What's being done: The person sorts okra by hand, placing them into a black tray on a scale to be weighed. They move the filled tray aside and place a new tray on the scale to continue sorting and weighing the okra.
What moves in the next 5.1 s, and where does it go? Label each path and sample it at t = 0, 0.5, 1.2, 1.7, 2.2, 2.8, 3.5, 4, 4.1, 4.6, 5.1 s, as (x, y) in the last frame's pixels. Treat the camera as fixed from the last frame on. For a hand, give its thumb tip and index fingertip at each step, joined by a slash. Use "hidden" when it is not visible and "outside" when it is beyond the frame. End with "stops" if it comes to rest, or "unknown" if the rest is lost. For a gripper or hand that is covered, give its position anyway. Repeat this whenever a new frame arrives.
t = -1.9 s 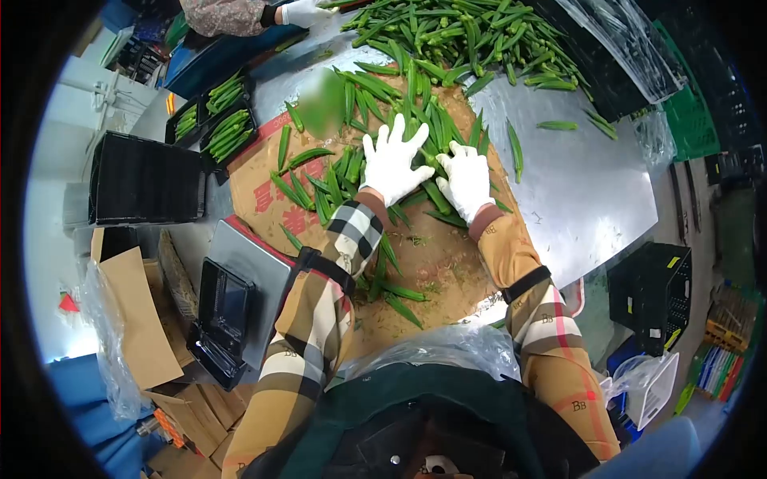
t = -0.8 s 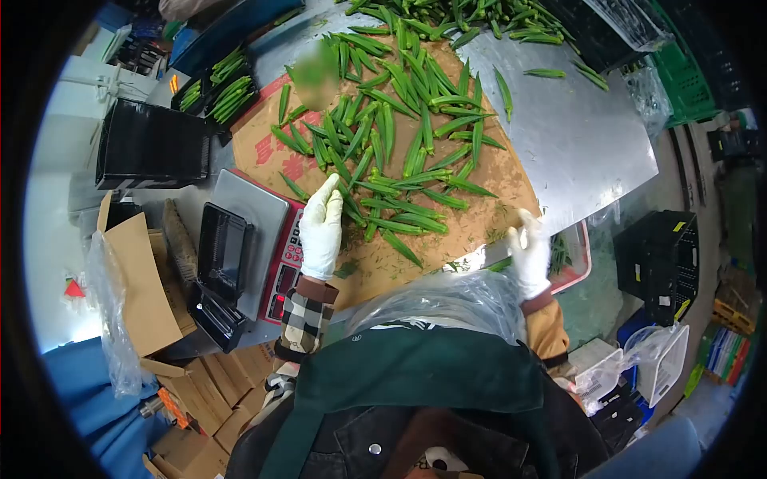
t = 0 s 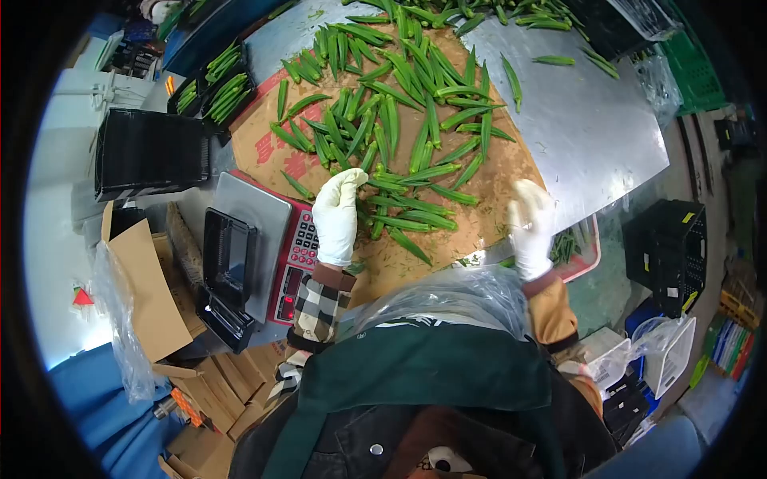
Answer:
bunch of green okra: hidden hidden (356, 186) (402, 178) (385, 148) (407, 149) (416, 164) (404, 119) (405, 118) (412, 89) (437, 132)
left hand: (351, 180)/(356, 171) (358, 188)/(351, 172) (346, 200)/(343, 191) (424, 190)/(420, 168) (396, 155)/(397, 146) (413, 152)/(403, 149) (427, 170)/(416, 164) (403, 122)/(392, 113) (404, 125)/(392, 113) (397, 85)/(402, 81) (432, 125)/(434, 116)
right hand: (515, 203)/(519, 186) (474, 173)/(474, 164) (464, 162)/(457, 143) (579, 215)/(584, 200) (485, 125)/(504, 109) (464, 119)/(465, 106) (430, 119)/(426, 99) (439, 134)/(448, 112) (453, 139)/(455, 122) (461, 90)/(460, 79) (460, 129)/(455, 116)

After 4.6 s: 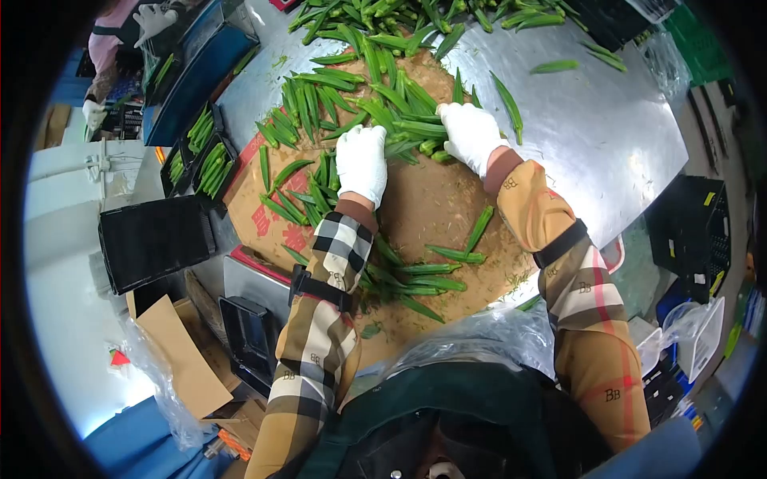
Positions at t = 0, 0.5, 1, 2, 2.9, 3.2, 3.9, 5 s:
bunch of green okra: (395, 139) (427, 201) (393, 251) (232, 323) (245, 335) (249, 342) stops
green okra pod: hidden hidden hidden (410, 350) (372, 364) (372, 364) (350, 361) (233, 365)
left hand: (377, 143)/(382, 137) (414, 217)/(418, 197) (400, 298)/(425, 258) (241, 353)/(216, 338) (237, 363)/(223, 353) (354, 357)/(345, 353) (316, 353)/(343, 333) (222, 387)/(209, 386)
right hand: (450, 135)/(447, 121) (448, 211)/(443, 189) (409, 331)/(402, 280) (422, 347)/(408, 336) (410, 342)/(401, 321) (426, 314)/(424, 301) (397, 263)/(406, 252) (413, 342)/(409, 331)

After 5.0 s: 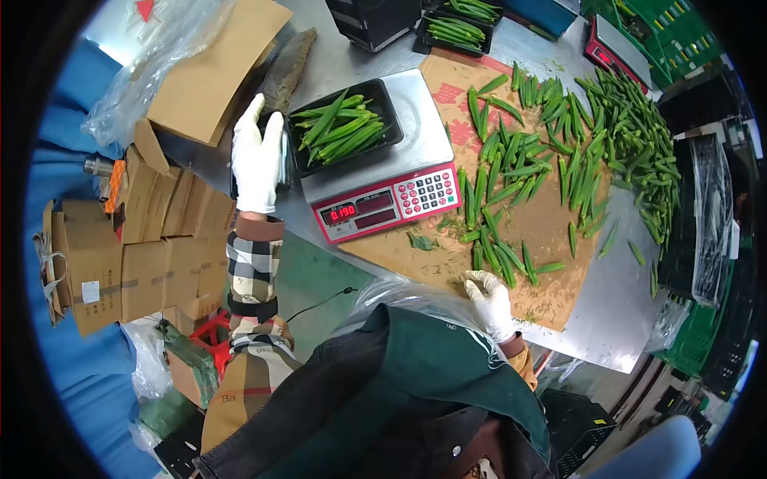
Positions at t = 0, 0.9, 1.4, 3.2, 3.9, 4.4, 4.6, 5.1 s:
black plastic tray: (344, 127) (355, 114) (457, 36) (478, 34) stops
black plastic tray: (278, 162) (278, 162) (278, 162) hidden (404, 133) stops
bunch of green okra: (339, 129) (352, 117) (453, 34) (481, 34) stops
green okra pod: (325, 120) (331, 105) (450, 19) hidden hidden hidden hidden hidden
left hand: (278, 116)/(260, 98) (321, 141)/(316, 148) (422, 32)/(412, 35) (278, 150)/(273, 148) (399, 179)/(406, 160) (497, 230)/(510, 225) (511, 219)/(511, 210) (491, 251)/(498, 247)
right hand: (467, 285)/(469, 275) (466, 288)/(467, 278) (473, 281)/(473, 275) (470, 299)/(473, 289) (483, 304)/(486, 296) (514, 260)/(517, 251) (526, 271)/(532, 265) (520, 281)/(535, 271)

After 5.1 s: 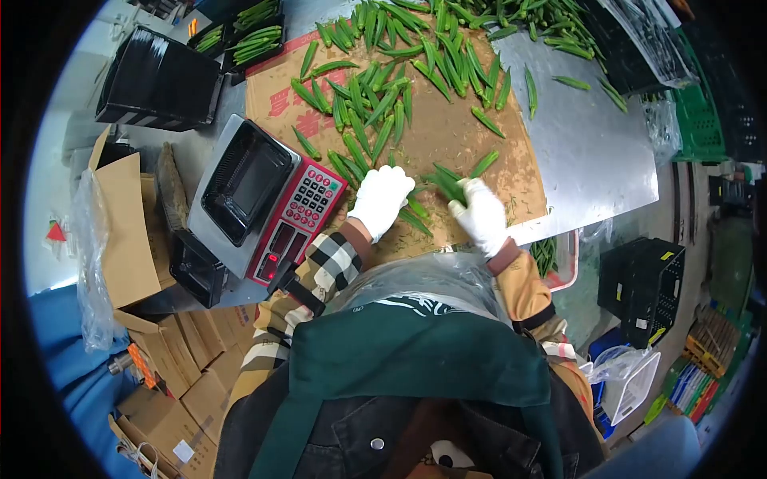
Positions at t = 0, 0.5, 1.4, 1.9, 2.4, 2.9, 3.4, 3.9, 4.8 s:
bunch of green okra: (448, 184) (480, 166) (514, 213) (482, 186) (476, 193) (501, 146) (495, 114) (505, 88) (486, 141)
left hand: (403, 200)/(405, 191) (408, 233)/(410, 225) (393, 190)/(379, 171) (404, 215)/(396, 201) (357, 143)/(347, 136) (373, 141)/(367, 127) (376, 151)/(373, 137) (378, 139)/(370, 131) (403, 151)/(396, 138)
right hand: (452, 204)/(460, 184) (484, 176)/(489, 163) (507, 212)/(495, 205) (473, 193)/(481, 179) (466, 205)/(472, 190) (487, 159)/(487, 153) (489, 122)/(498, 109) (498, 93)/(511, 86) (479, 145)/(476, 139)

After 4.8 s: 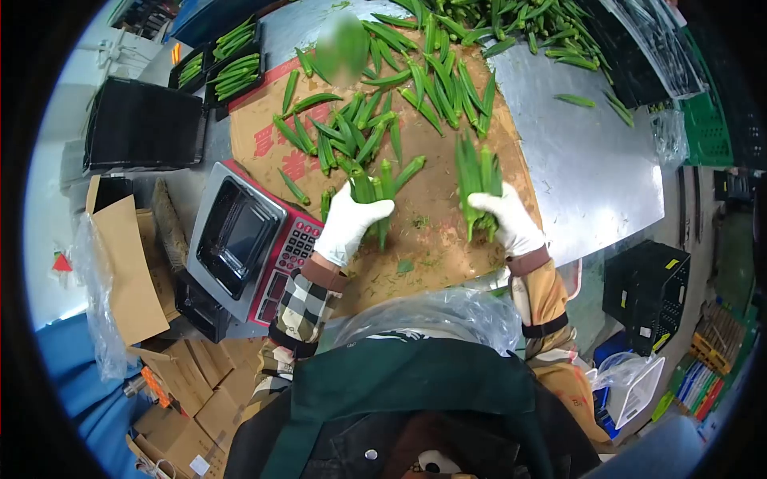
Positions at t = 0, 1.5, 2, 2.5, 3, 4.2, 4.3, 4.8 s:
bunch of green okra: (479, 186) (381, 260) (189, 251) (228, 240) stops
dark green okra pod: hidden (398, 286) (418, 282) (420, 283) (418, 290) (423, 286) (420, 288) (426, 291)
green okra pod: hidden hidden (342, 190) (342, 190) (342, 190) (190, 274) (196, 272) (210, 270)
left hand: (388, 205)/(382, 188) (336, 277)/(389, 239) (176, 261)/(185, 228) (173, 282)/(169, 273) (185, 292)/(173, 288) (187, 288)/(177, 280) (199, 283)/(187, 275) (181, 296)/(174, 288)
right hand: (470, 197)/(468, 186) (395, 278)/(385, 247) (412, 271)/(403, 251) (413, 272)/(405, 257) (409, 279)/(400, 267) (414, 276)/(405, 264) (411, 278)/(403, 267) (417, 280)/(409, 271)

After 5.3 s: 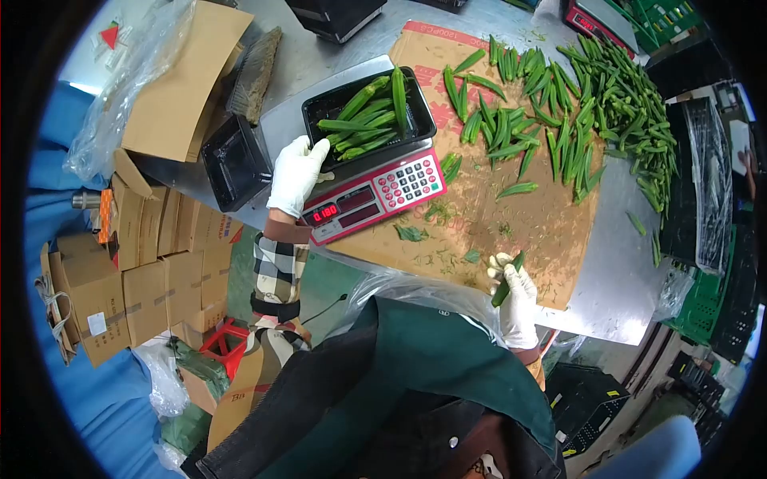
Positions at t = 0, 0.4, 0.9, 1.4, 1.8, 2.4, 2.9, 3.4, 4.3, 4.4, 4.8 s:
black plastic tray: (368, 119) (436, 43) (446, 15) stops
black plastic tray: (236, 162) (236, 162) (236, 162) (232, 160) (236, 161) (315, 120) stops
bunch of green okra: (367, 117) (434, 41) (446, 14) stops
dark green okra pod: (507, 279) (512, 266) (526, 248) (503, 254) (516, 285) (556, 342) hidden hidden hidden hidden hidden
green okra pod: (343, 126) (415, 32) hidden hidden hidden hidden hidden hidden hidden hidden hidden
left hand: (325, 142)/(324, 150) (391, 45)/(390, 54) (412, 5)/outside (254, 152)/(252, 159) (235, 158)/(240, 161) (310, 156)/(302, 138) (525, 78)/(507, 52) (551, 88)/(546, 63) (500, 259)/(513, 244) (502, 222)/(500, 214) (529, 215)/(528, 197)
right hand: (509, 267)/(500, 258) (513, 254)/(505, 245) (526, 237)/(519, 228) (498, 246)/(492, 236) (518, 273)/(512, 260) (555, 348)/(569, 336) (563, 248)/(582, 235) (568, 147)/(591, 143) (522, 281)/(542, 262) (539, 268)/(549, 257) (552, 234)/(560, 223)

